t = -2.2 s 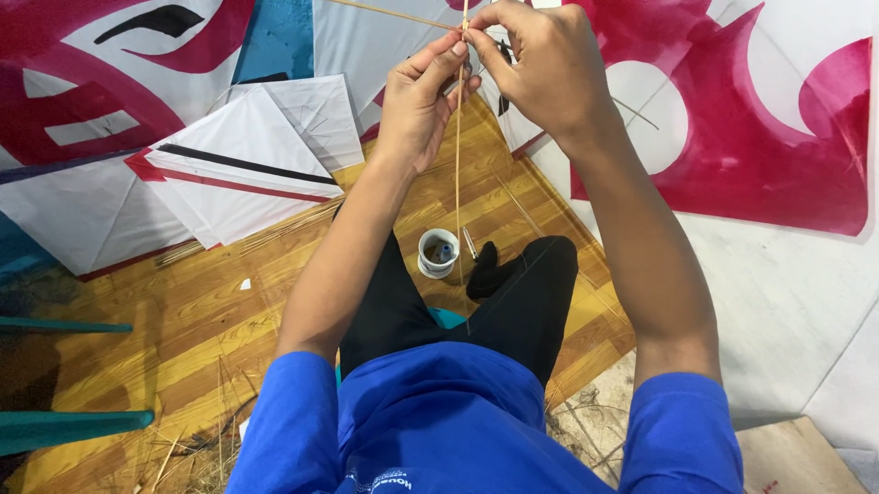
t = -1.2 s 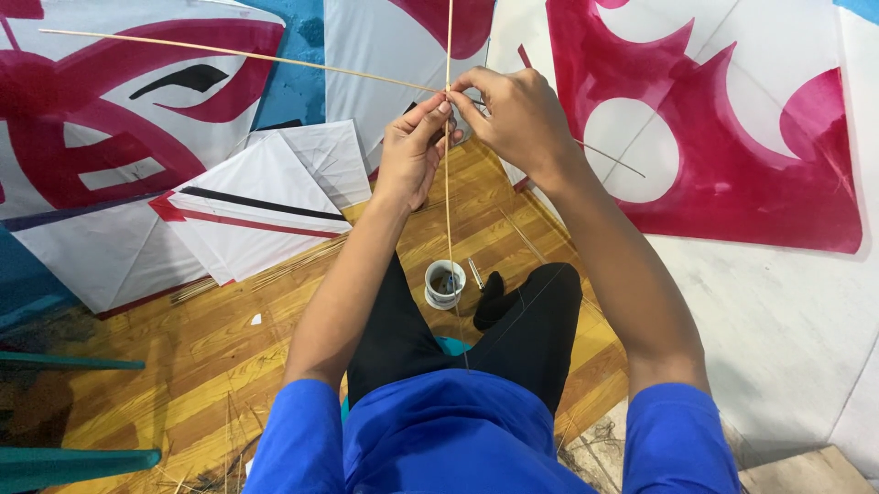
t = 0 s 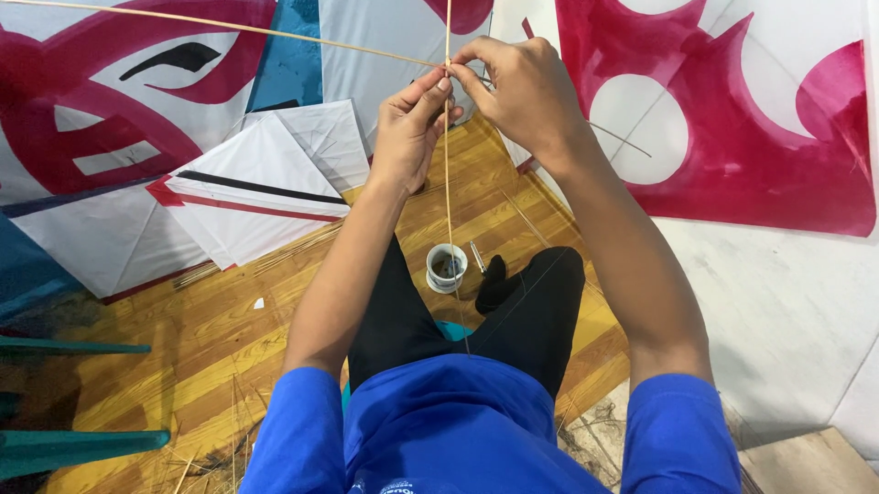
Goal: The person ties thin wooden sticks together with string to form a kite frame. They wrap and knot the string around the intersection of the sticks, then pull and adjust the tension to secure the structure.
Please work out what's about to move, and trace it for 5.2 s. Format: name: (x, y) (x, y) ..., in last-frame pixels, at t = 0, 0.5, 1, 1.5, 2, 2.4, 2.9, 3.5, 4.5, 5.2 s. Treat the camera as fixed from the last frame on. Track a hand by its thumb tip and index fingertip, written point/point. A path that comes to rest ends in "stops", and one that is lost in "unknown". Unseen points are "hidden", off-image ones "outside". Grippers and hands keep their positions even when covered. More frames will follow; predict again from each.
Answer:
crossed wooden stick kite frame: (448, 69) (446, 73) (421, 75) (408, 82) (393, 77) (391, 81) (425, 78) (449, 85) stops
thin white string: (522, 294) (525, 292) (506, 78) (589, 101) (612, 109) (611, 111) (532, 81) (531, 288) stops
left hand: (445, 84)/(453, 70) (442, 87)/(450, 78) (425, 89)/(433, 74) (411, 94)/(418, 80) (397, 89)/(404, 77) (393, 91)/(402, 79) (431, 93)/(439, 78) (451, 94)/(463, 91) (450, 106)/(461, 91) (452, 110)/(461, 94)
right hand: (448, 67)/(456, 65) (446, 71)/(453, 70) (524, 71)/(532, 75) (628, 96)/(634, 99) (660, 113)/(664, 119) (656, 116)/(660, 121) (580, 71)/(581, 70) (452, 90)/(456, 85) stops

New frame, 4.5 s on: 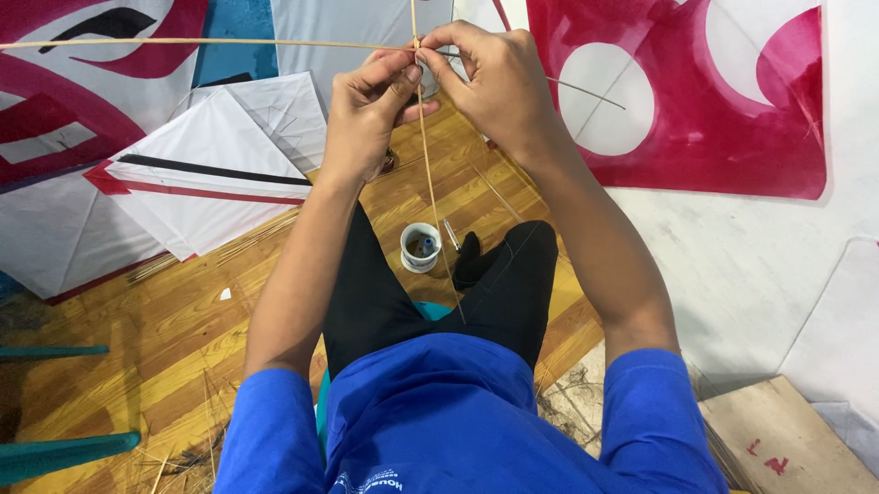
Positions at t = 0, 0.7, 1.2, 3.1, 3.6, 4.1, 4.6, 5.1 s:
crossed wooden stick kite frame: (415, 49) (419, 53) (397, 56) hidden (360, 120) (413, 122) (440, 138) (413, 138)
thin white string: (508, 261) (509, 257) (495, 47) hidden hidden hidden hidden hidden
left hand: (417, 73)/(428, 57) (420, 78)/(427, 61) (401, 76)/(408, 73) unknown
right hand: (425, 52)/(424, 47) (424, 54)/(428, 51) (543, 45)/(541, 42) (613, 192)/(617, 183) (465, 206)/(457, 201) (451, 218)/(446, 213) (451, 215)/(449, 214) (434, 252)/(429, 248)

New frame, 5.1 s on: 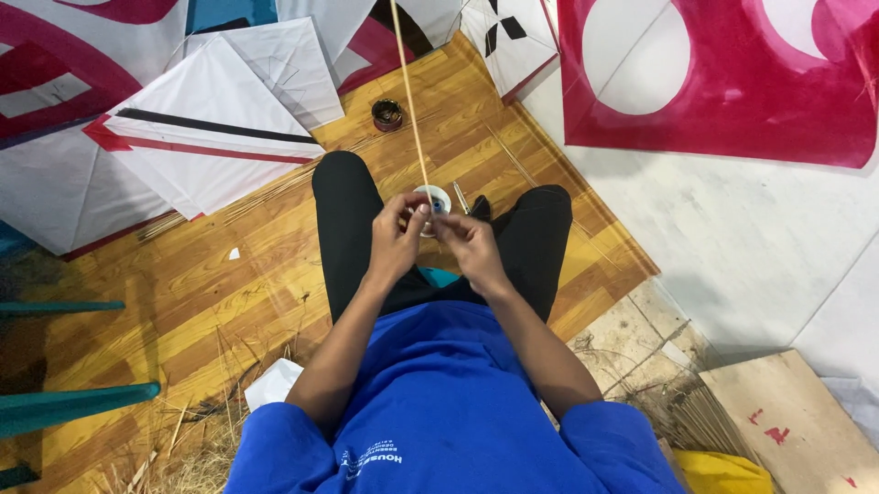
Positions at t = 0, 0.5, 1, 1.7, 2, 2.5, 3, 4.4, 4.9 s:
crossed wooden stick kite frame: (409, 96) (385, 144) (388, 179) (387, 186) (375, 186) (377, 204) (419, 201) (287, 254) (288, 254)
left hand: (427, 205)/(429, 199) (393, 191)/(418, 199) (390, 194)/(412, 202) (389, 199)/(411, 207) (378, 199)/(401, 206) (359, 188)/(377, 193) (401, 192)/(398, 225) (457, 232)/(448, 232) (456, 248)/(437, 246)
right hand: (431, 223)/(426, 218) (418, 269)/(416, 256) (428, 283)/(425, 281) (430, 281)/(433, 288) (429, 285)/(427, 287) (430, 278)/(431, 263) (483, 218)/(480, 217) (463, 236)/(468, 229) (458, 253)/(466, 248)

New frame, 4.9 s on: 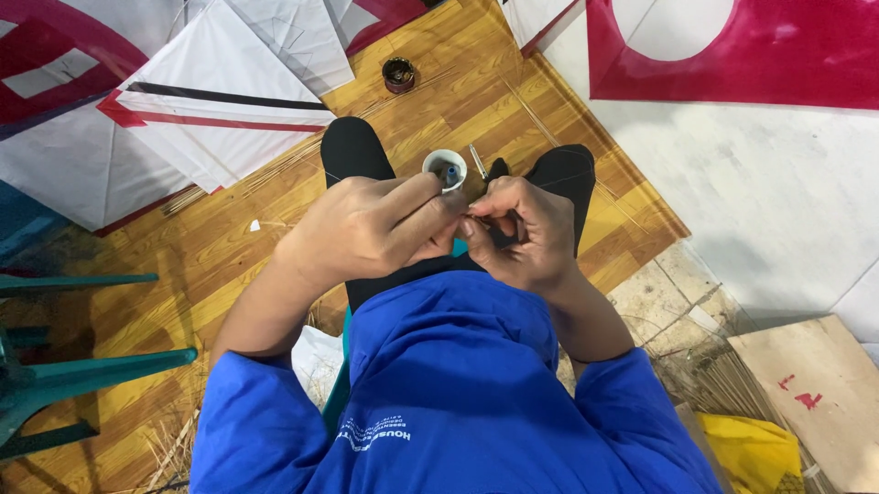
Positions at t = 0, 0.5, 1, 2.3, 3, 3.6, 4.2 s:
crossed wooden stick kite frame: (282, 225) (273, 237) (269, 237) (281, 231) (386, 197) (360, 84) (338, 191)
thin white string: (464, 210) (464, 218) (464, 222) (456, 236) (485, 185) (512, 148) (480, 151)
left hand: (458, 215)/(438, 213) (459, 232)/(444, 225) (455, 224)/(448, 220) (441, 226)/(464, 220) (370, 159)/(373, 144) (297, 87)/(306, 75) (424, 119)/(428, 105)
right hand: (464, 220)/(473, 215) (454, 233)/(469, 228) (456, 228)/(473, 228) (453, 240)/(469, 245) (487, 184)/(502, 194) (516, 154)/(521, 161) (506, 156)/(506, 163)

